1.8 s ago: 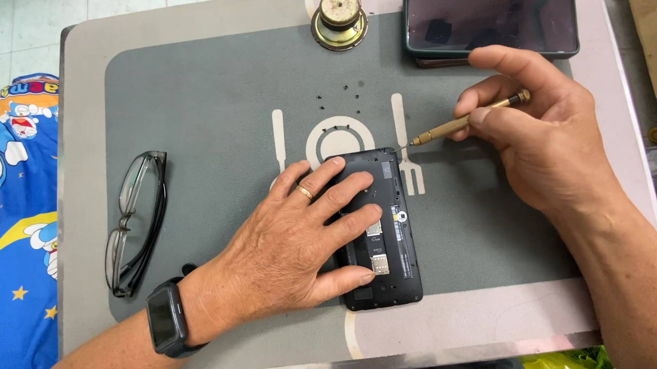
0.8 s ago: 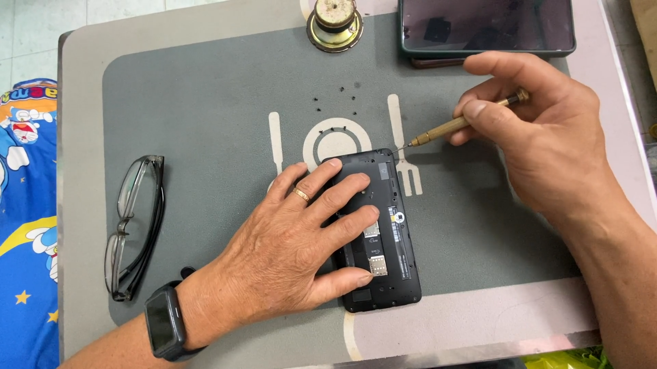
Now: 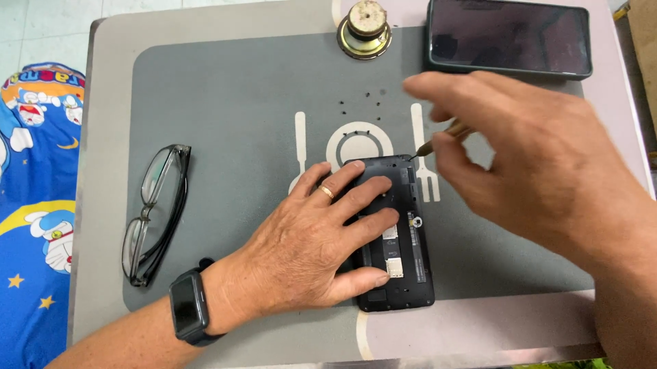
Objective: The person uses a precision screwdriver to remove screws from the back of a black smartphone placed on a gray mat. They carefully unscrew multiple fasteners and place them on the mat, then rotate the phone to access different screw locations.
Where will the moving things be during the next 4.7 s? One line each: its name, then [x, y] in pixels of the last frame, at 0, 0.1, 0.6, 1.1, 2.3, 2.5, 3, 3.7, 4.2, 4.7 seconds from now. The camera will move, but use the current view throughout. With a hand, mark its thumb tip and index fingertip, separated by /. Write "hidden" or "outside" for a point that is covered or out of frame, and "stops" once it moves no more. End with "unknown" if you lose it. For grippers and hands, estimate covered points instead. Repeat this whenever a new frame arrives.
brass precision screwdriver: [455, 132] [459, 130] [449, 137] [450, 132] [450, 133] [445, 138] [441, 136] [446, 136] [434, 142] [442, 133]
left hand: [385, 275]/[392, 218] [384, 273]/[391, 218] [385, 275]/[393, 217] [387, 274]/[392, 217] [387, 274]/[393, 217] [386, 273]/[393, 217] [386, 274]/[393, 218] [400, 276]/[400, 196] [404, 277]/[398, 189] [410, 274]/[404, 182]
right hand: [452, 132]/[414, 87] [438, 132]/[425, 94] [450, 134]/[407, 102] [431, 122]/[409, 96] [425, 122]/[416, 100] [441, 128]/[399, 101] [435, 127]/[404, 111] [440, 127]/[402, 108] [437, 137]/[387, 120] [436, 122]/[395, 102]

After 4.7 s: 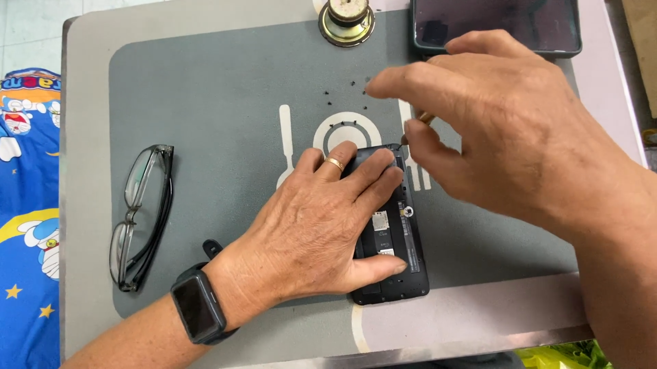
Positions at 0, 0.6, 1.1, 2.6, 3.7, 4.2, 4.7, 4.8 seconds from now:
brass precision screwdriver: [426, 119] [438, 117] [430, 117] [433, 129] [436, 124] [468, 114] [445, 108] [445, 121]
left hand: [403, 265]/[392, 172] [406, 260]/[395, 175] [404, 258]/[391, 178] [400, 253]/[393, 178] [404, 243]/[406, 183] unknown
right hand: [420, 108]/[376, 90] [412, 97]/[398, 77] [422, 107]/[385, 80] [411, 103]/[393, 94] [419, 102]/[398, 90] [434, 108]/[426, 62] [426, 112]/[398, 64] [418, 109]/[396, 72]

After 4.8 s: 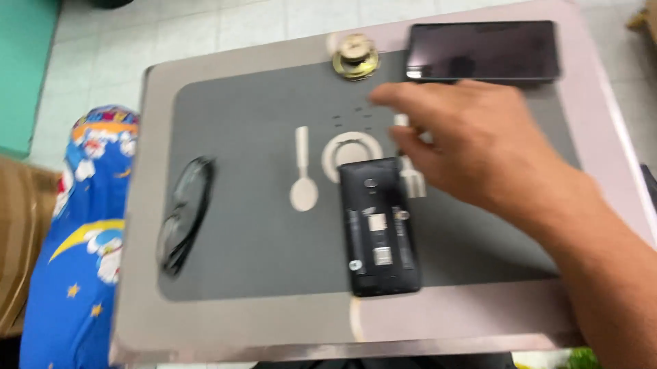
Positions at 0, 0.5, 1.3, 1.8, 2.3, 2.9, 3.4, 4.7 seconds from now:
left hand: [385, 317]/[365, 325] [382, 207]/[386, 177] [382, 203]/[384, 172] [382, 202]/[383, 174] [381, 205]/[382, 175] stops
right hand: [398, 125]/[376, 97] [411, 128]/[370, 106] [414, 126]/[373, 101] [400, 123]/[378, 104] [409, 120]/[380, 104] [412, 121]/[380, 108] [399, 126]/[377, 101] [386, 133]/[382, 106]

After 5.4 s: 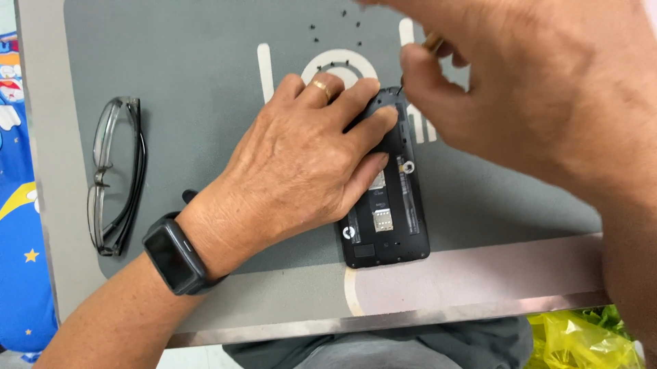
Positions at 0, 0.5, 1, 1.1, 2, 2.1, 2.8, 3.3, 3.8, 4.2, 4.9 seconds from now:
brass precision screwdriver: [433, 43] [448, 37] [431, 52] [438, 45] [445, 32] [450, 31] [439, 38] [433, 50] [433, 55] [429, 53] [432, 48]
right hand: [428, 36]/[448, 41] [414, 54]/[436, 65] [400, 48]/[386, 7] [404, 43]/[385, 4] [394, 50]/outside [412, 19]/outside [413, 18]/outside [436, 25]/[394, 20] [436, 15]/[411, 42] [434, 21]/[394, 17] [420, 25]/[388, 4]

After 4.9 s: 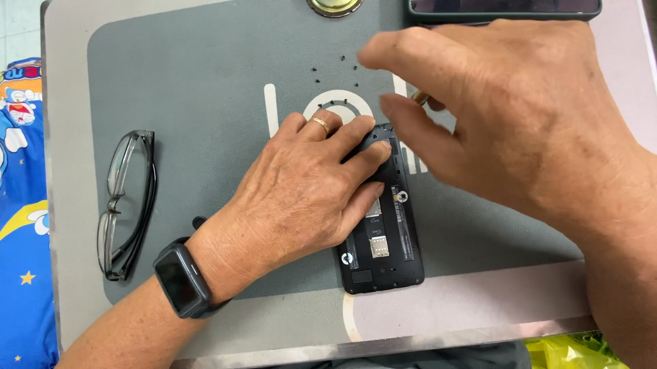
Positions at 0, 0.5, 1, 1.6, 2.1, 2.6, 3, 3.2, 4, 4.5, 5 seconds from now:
brass precision screwdriver: [421, 97] [419, 93] [422, 91] [430, 86] [422, 97] [426, 91] [433, 86] [420, 100] [423, 96] [421, 99] [434, 92]
right hand: [411, 78]/[382, 61] [383, 133]/[361, 2] [429, 63]/[385, 11] [425, 74]/[384, 49] [419, 73]/[384, 68] [410, 81]/[388, 52] [402, 86]/[392, 46] [410, 99]/[365, 62] [404, 95]/[384, 61] [409, 96]/[384, 64] [410, 87]/[393, 58]

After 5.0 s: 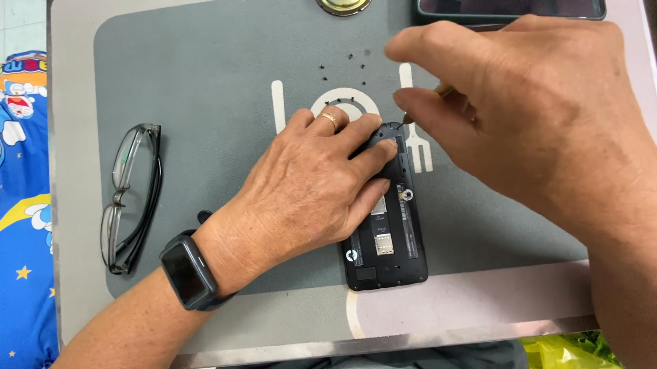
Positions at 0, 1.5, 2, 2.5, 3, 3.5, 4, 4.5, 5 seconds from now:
brass precision screwdriver: [441, 91] [440, 89] [425, 103] [433, 94] [420, 106] [434, 89] [433, 90] [431, 93] [423, 96]
right hand: [418, 86]/[402, 57] [419, 88]/[389, 52] [421, 92]/[373, 78] [409, 85]/[396, 55] [420, 93]/[366, 72] [416, 79]/[392, 48] [415, 80]/[383, 51] [429, 80]/[382, 49] [418, 81]/[376, 50]

